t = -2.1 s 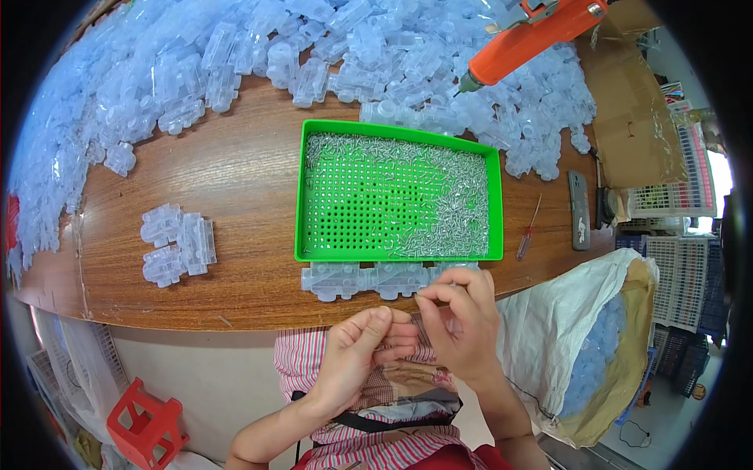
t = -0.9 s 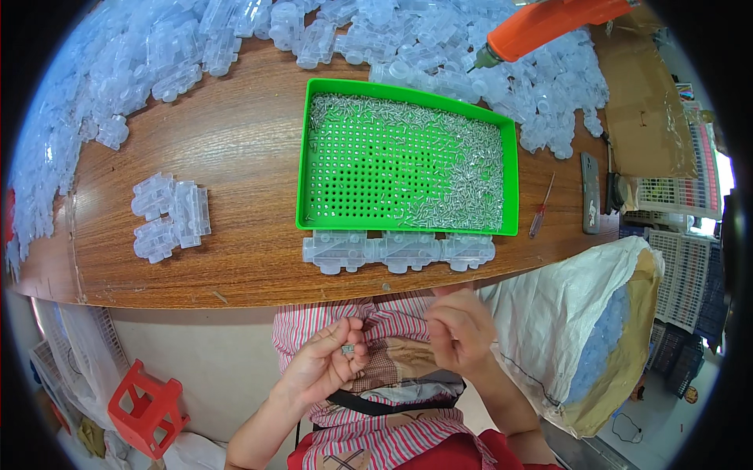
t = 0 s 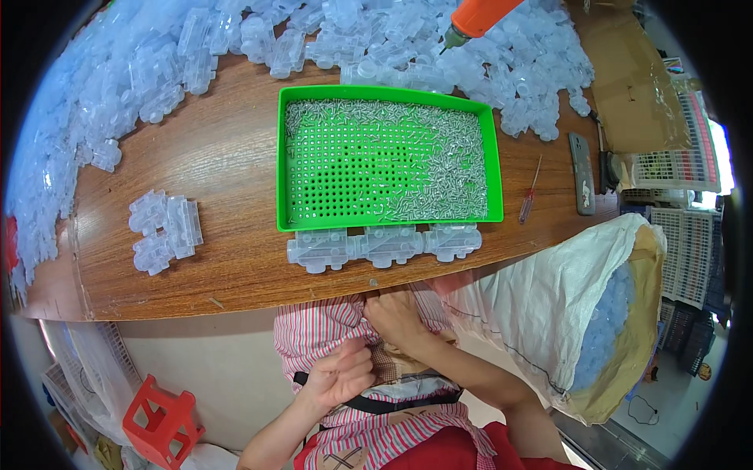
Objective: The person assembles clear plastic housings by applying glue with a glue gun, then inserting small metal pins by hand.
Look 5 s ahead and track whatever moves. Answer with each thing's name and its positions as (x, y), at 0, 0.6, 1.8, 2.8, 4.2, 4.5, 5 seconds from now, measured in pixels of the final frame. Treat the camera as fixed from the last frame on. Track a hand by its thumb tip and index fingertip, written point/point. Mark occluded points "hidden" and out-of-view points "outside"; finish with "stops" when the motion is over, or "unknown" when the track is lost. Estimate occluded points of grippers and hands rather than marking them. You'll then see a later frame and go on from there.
handful of small metal screws: (357, 328) (371, 308) (417, 127) hidden hidden (339, 319) (336, 311)
left hand: (345, 343)/(340, 348) (339, 272)/(361, 273) (370, 82)/(400, 64) (430, 181)/(466, 197) (305, 279)/(332, 279) (337, 282)/(366, 270) (323, 274)/(365, 265)
right hand: (370, 306)/(375, 302) (437, 305)/(425, 309) (551, 133)/(534, 124) (505, 171)/(486, 159) (392, 255)/(391, 248) (388, 253)/(384, 243) (396, 264)/(389, 246)

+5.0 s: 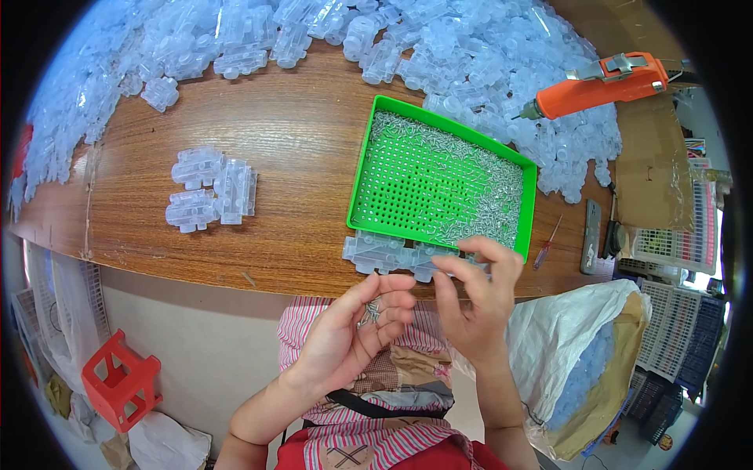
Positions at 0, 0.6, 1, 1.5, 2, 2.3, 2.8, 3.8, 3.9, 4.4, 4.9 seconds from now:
handful of small metal screws: (371, 313) (385, 309) (376, 309) (360, 310) (349, 319) (344, 313) (375, 309) (361, 315) (360, 314) (347, 319) (336, 323)
left hand: (367, 275)/(405, 276) (361, 264)/(421, 263) (371, 271)/(410, 264) (390, 292)/(398, 299) (341, 281)/(377, 299) (333, 277)/(375, 289) (337, 256)/(415, 262) (390, 305)/(407, 300) (387, 304)/(402, 301) (370, 295)/(382, 299) (332, 289)/(359, 304)
right hand: (436, 280)/(437, 264) (407, 304)/(410, 288) (416, 298)/(420, 288) (414, 306)/(420, 295) (416, 270)/(418, 260) (417, 271)/(418, 260) (404, 317)/(402, 302) (417, 314)/(413, 298) (416, 317)/(413, 299) (399, 315)/(398, 300) (398, 275)/(392, 264)

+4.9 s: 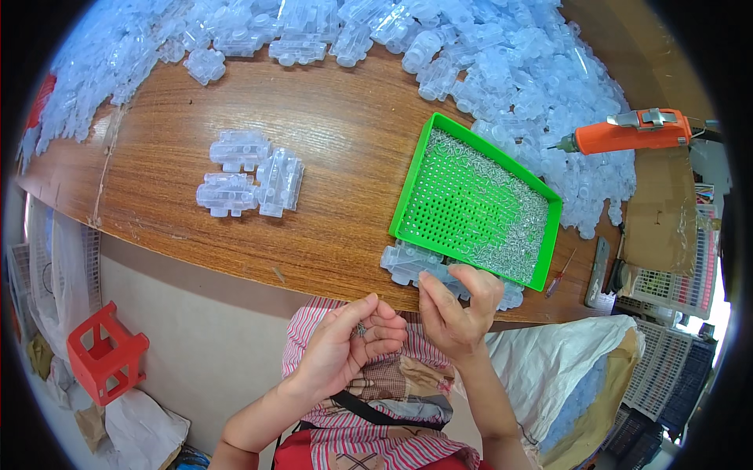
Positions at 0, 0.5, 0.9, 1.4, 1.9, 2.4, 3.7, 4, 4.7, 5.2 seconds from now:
handful of small metal screws: (361, 329) (356, 326) (383, 321) (396, 327) (369, 317) (344, 307) (444, 173) hidden hidden hidden
left hand: (362, 295)/(387, 313) (357, 293)/(384, 309) (348, 269)/(423, 276) (364, 277)/(430, 278) (403, 306)/(413, 312) (330, 270)/(356, 270) (449, 125)/(468, 137) (465, 123)/(463, 127) (433, 181)/(486, 151) (444, 179)/(492, 146)
right hand: (426, 289)/(426, 278) (425, 290)/(423, 281) (424, 323)/(428, 307) (416, 321)/(422, 309) (426, 317)/(432, 308) (412, 275)/(418, 264) (555, 284)/(563, 274) (547, 287)/(555, 275) (532, 289)/(546, 262) (549, 289)/(559, 264)

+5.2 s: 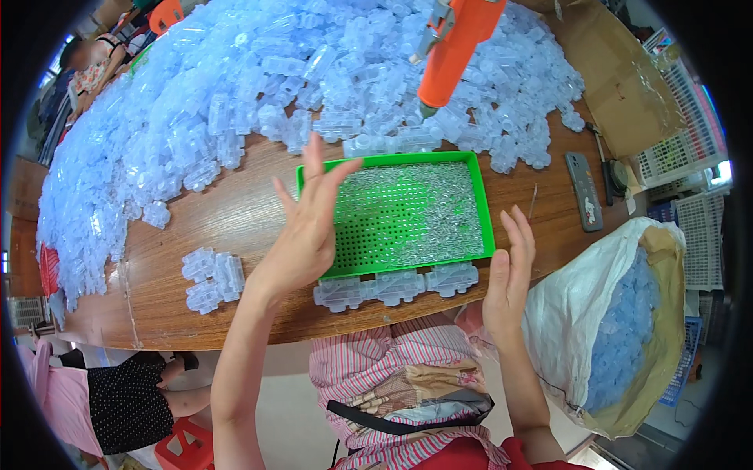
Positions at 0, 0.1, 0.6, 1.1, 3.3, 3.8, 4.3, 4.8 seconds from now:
green perforated plastic tray: (399, 213) (399, 213) (389, 215) (385, 222) (378, 214) stops
orange electric screwdriver: (455, 49) (455, 49) (455, 49) (455, 49) (455, 49) (455, 49) (440, 43) (384, 64)
left hand: (333, 212)/(349, 161) (325, 198)/(311, 149) (268, 242)/(288, 200) (297, 283)/(290, 221) (363, 306)/(331, 241) (359, 313)/(335, 255) (356, 326)/(337, 270) (357, 331)/(339, 276)
right hand: (499, 249)/(505, 215) (501, 238)/(506, 206) (498, 214)/(484, 192) (493, 218)/(484, 191) unknown

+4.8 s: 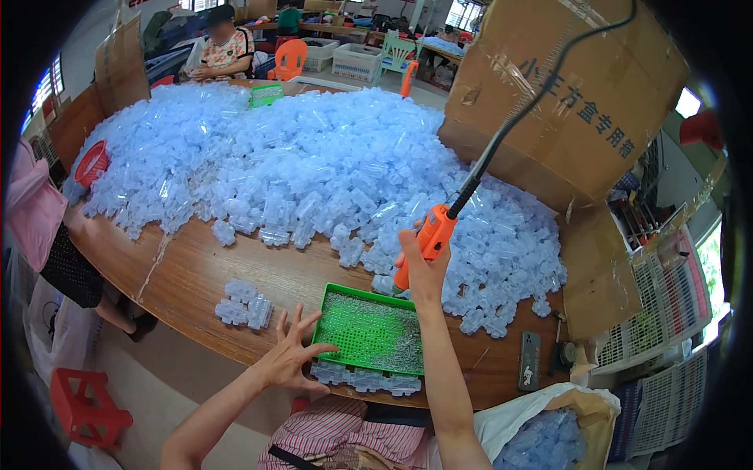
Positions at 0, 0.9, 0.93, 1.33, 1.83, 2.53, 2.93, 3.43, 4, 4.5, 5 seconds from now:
orange electric screwdriver: (425, 247) (417, 367) (413, 369) (407, 371) (385, 386) (417, 367) (390, 382) (376, 402) (422, 354) (388, 354) (369, 373)
left hand: (326, 391)/(334, 350) (337, 386)/(333, 359) (338, 386)/(334, 358) (338, 383)/(332, 360) (337, 382)/(333, 358) (337, 380)/(332, 357) (339, 377)/(331, 355) (341, 377)/(331, 355) (340, 388)/(333, 350) (328, 387)/(316, 358) (329, 384)/(320, 359)
right hand: (411, 230)/(413, 225) (411, 365)/(375, 338) (408, 369)/(372, 340) (401, 376)/(365, 342) (348, 395)/(348, 359) (417, 388)/(369, 334) (372, 408)/(338, 359) (345, 427)/(332, 374) (400, 356)/(367, 328) (353, 357)/(338, 333) (323, 378)/(320, 350)

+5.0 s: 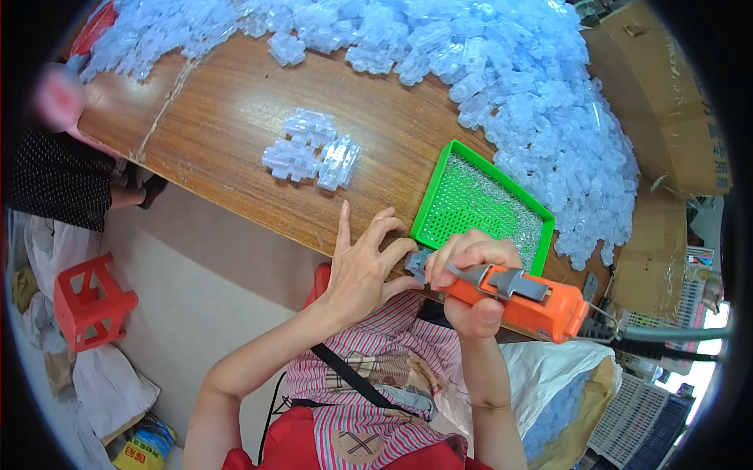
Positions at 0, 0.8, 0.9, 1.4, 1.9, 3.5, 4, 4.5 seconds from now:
orange electric screwdriver: (511, 297) (594, 213) (577, 166) (624, 167) stops
clear plastic housing: (419, 264) (427, 270) (418, 272) (507, 340) hidden hidden hidden hidden
clear plastic housing: (464, 282) (464, 282) (464, 282) (464, 282) (464, 282) (458, 280) (435, 282) (418, 279)
left hand: (413, 283)/(411, 247) (410, 288)/(404, 254) (402, 292)/(394, 258) (440, 322)/(463, 286) (358, 242)/(347, 225) unknown
right hand: (493, 318)/(461, 254) (612, 221)/(572, 184) (593, 156)/(577, 152) (509, 355)/(518, 318) (567, 414)/(601, 409) (518, 296)/(520, 285) (472, 314)/(483, 297) (439, 302)/(467, 280)

